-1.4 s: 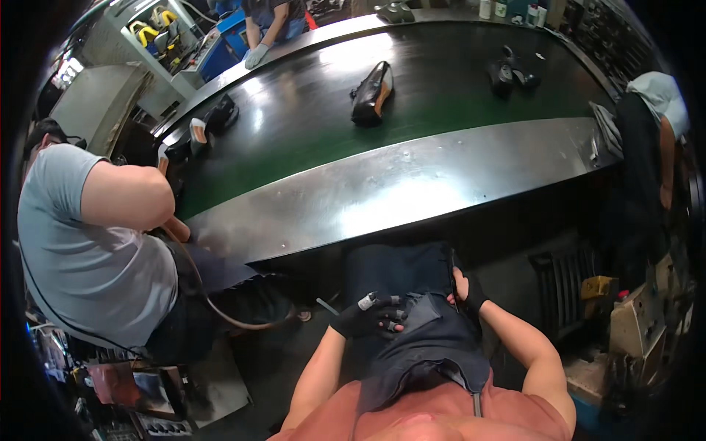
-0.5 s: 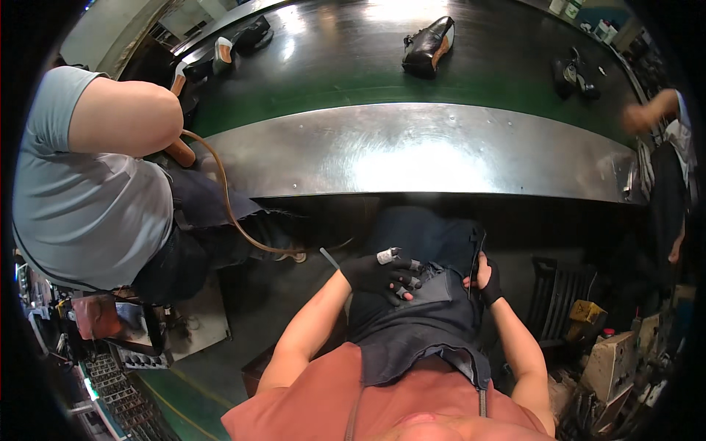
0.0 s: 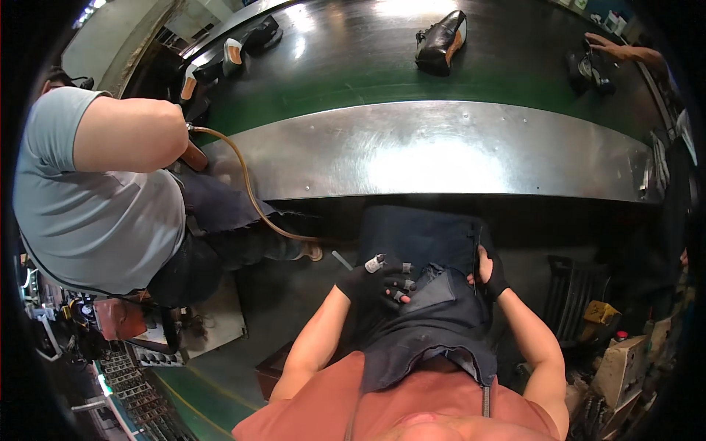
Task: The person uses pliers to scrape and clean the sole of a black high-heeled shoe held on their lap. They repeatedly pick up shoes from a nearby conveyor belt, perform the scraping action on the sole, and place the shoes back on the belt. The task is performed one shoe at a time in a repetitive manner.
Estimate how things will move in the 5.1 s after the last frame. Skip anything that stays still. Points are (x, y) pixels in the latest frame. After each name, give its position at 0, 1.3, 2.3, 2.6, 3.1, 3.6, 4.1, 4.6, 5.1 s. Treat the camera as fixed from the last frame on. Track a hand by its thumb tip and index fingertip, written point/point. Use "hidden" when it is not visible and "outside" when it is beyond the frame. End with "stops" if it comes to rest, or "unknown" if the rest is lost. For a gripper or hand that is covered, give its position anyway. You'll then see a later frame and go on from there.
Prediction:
metal lasting pliers: (478, 254) (478, 257) (461, 257) (467, 253) (459, 251) (472, 275) (449, 262) (439, 284) (437, 285)
black shoe with tan and white sole: hidden (275, 68) (268, 65) (299, 48) (339, 49) (396, 292) (427, 297) (425, 276) (425, 276)
left hand: (384, 257)/(410, 269) (383, 251)/(411, 268) (290, 82)/(255, 89) (309, 83)/(284, 64) (340, 63)/(340, 67) (393, 307)/(403, 288) (434, 270)/(432, 247) (407, 216)/(431, 227) (412, 226)/(432, 231)
right hand: (481, 244)/(471, 259) (482, 246)/(472, 260) (466, 248)/(457, 270) (472, 240)/(460, 265) (466, 242)/(453, 260) (471, 283)/(454, 292) (452, 282)/(450, 289) (457, 285)/(433, 297) (447, 295)/(436, 314)

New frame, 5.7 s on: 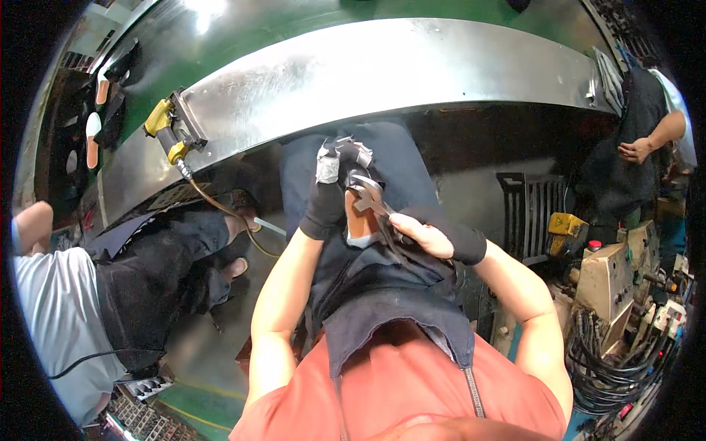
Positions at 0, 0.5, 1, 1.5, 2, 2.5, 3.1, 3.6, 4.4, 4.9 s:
metal lasting pliers: (381, 215) (380, 260) (386, 248) (394, 232) (389, 190) (382, 201) (394, 227) (363, 262) (376, 261) (417, 248)
black shoe with tan and white sole: (360, 204) (358, 226) (379, 264) (362, 197) (363, 202) (360, 203) (363, 212) stops
left hand: (330, 151)/(360, 161) (300, 216)/(336, 189) (332, 236)/(349, 209) (325, 193)/(339, 180) (375, 222)/(340, 198) (347, 191)/(351, 191) (352, 245)/(359, 227) (370, 242)/(359, 231) (390, 259)/(367, 232) (348, 217)/(373, 213)
right hand: (392, 219)/(392, 242) (382, 274)/(366, 262) (415, 309)/(404, 291) (396, 266)/(397, 266) (398, 202)/(400, 208) (394, 206)/(413, 211) (405, 235)/(410, 238) (385, 272)/(396, 257) (389, 287)/(402, 266) (429, 261)/(440, 259)

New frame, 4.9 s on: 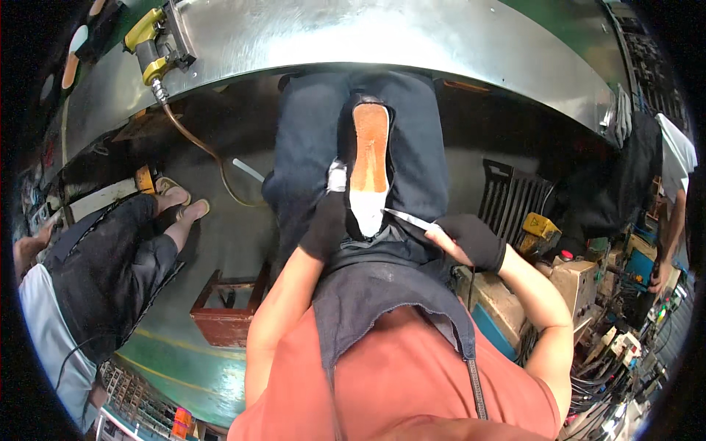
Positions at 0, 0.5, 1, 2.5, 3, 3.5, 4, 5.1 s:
metal lasting pliers: (416, 222) (378, 183) (470, 199) (395, 203) (414, 182) (398, 239) (387, 267) (393, 239)
black shoe with tan and white sole: (367, 168) (367, 167) (306, 192) (378, 152) (402, 151) (405, 155) (404, 156) (392, 164)
left hand: (345, 174)/(372, 174) (371, 209)/(366, 190) (325, 175)/(275, 123) (343, 157)/(340, 146) (381, 155)/(378, 148) (404, 190)/(380, 143) (399, 204)/(355, 132) (357, 173)/(355, 141)
right hand: (428, 238)/(436, 238) (395, 202)/(399, 200) (470, 218)/(457, 227) (408, 213)/(411, 219) (436, 200)/(442, 192) (427, 227)/(438, 208) (416, 249)/(427, 227) (412, 246)/(426, 228)

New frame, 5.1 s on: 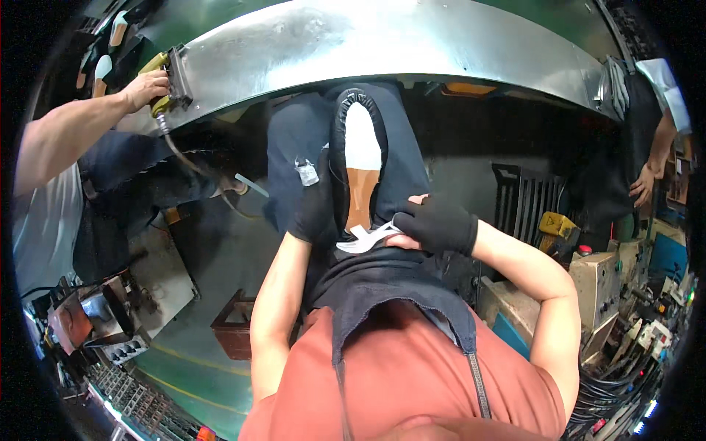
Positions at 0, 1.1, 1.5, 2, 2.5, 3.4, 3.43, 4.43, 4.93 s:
metal lasting pliers: (373, 236) (383, 156) (381, 153) (382, 166) (394, 150) (391, 147) (393, 147) (383, 167) (378, 167)
black shoe with tan and white sole: (360, 163) outside outside stops
left hand: (336, 178)/(332, 150) outside (309, 106)/(315, 76) (295, 201)/(334, 205) (285, 171)/(326, 180) (285, 176)/(323, 183) (286, 175)/(324, 183) (191, 2)/outside outside/(202, 4)
right hand: (391, 241)/(405, 224) (385, 138)/(378, 178) (384, 139)/(372, 172) (386, 152)/(377, 181) (395, 130)/(386, 153) (392, 133)/(384, 151) (393, 133)/(385, 151) (385, 145)/(377, 165) (379, 151)/(373, 160)

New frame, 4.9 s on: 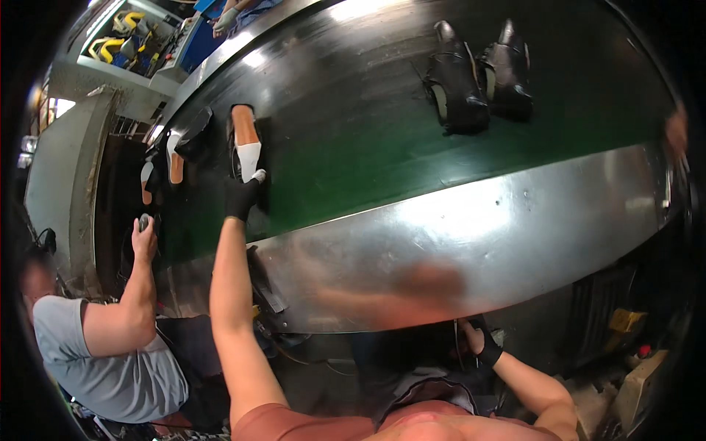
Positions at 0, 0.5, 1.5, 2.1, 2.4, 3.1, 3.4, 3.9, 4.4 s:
metal lasting pliers: (459, 336) (466, 328) (440, 408) (424, 391) (459, 435) outside (453, 383) (450, 387) (471, 385)
black shoe with tan and white sole: (245, 146) (262, 277) outside outside outside outside (416, 411) (422, 412) (430, 407)
left hand: (256, 171)/(252, 171) (310, 306)/(315, 286) (391, 388)/(400, 367) (379, 395)/(414, 381) outside/(402, 430) (400, 411)/(416, 374) (417, 375)/(412, 353) (417, 403)/(408, 381) (433, 372)/(409, 355)
right hand: (461, 324)/(455, 325) (467, 323)/(455, 338) (441, 425)/(442, 420) (424, 409)/(427, 405) (450, 439)/(457, 427) outside/(454, 430) (454, 395)/(456, 401) (460, 402)/(474, 391) (481, 396)/(502, 386)

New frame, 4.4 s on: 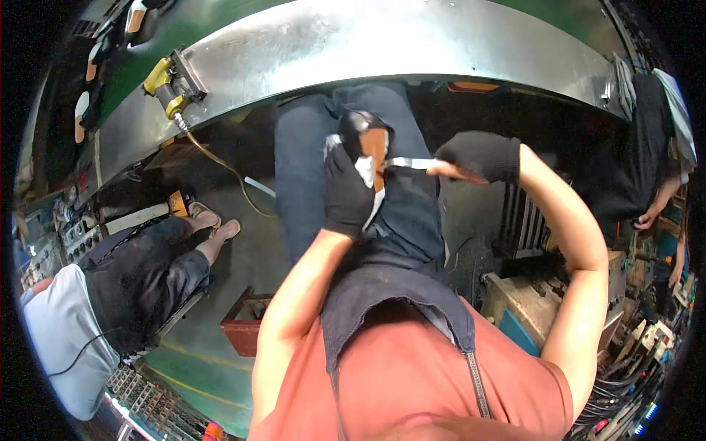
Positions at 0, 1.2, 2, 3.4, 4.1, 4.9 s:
metal lasting pliers: (413, 164) (407, 201) (433, 195) (372, 204) (384, 168) (375, 178)
black shoe with tan and white sole: (366, 163) (377, 166) (350, 169) (366, 141) (373, 141) (376, 142)
left hand: (364, 160)/(335, 138) (366, 207)/(361, 194) (357, 180)/(316, 142) (338, 173)/(332, 143) (357, 152)/(368, 149) (392, 186)/(353, 133)
right hand: (427, 173)/(449, 175) (419, 214)/(429, 215) (447, 215)/(449, 218) (394, 227)/(400, 212) (410, 182)/(419, 170) (401, 206)/(407, 183)

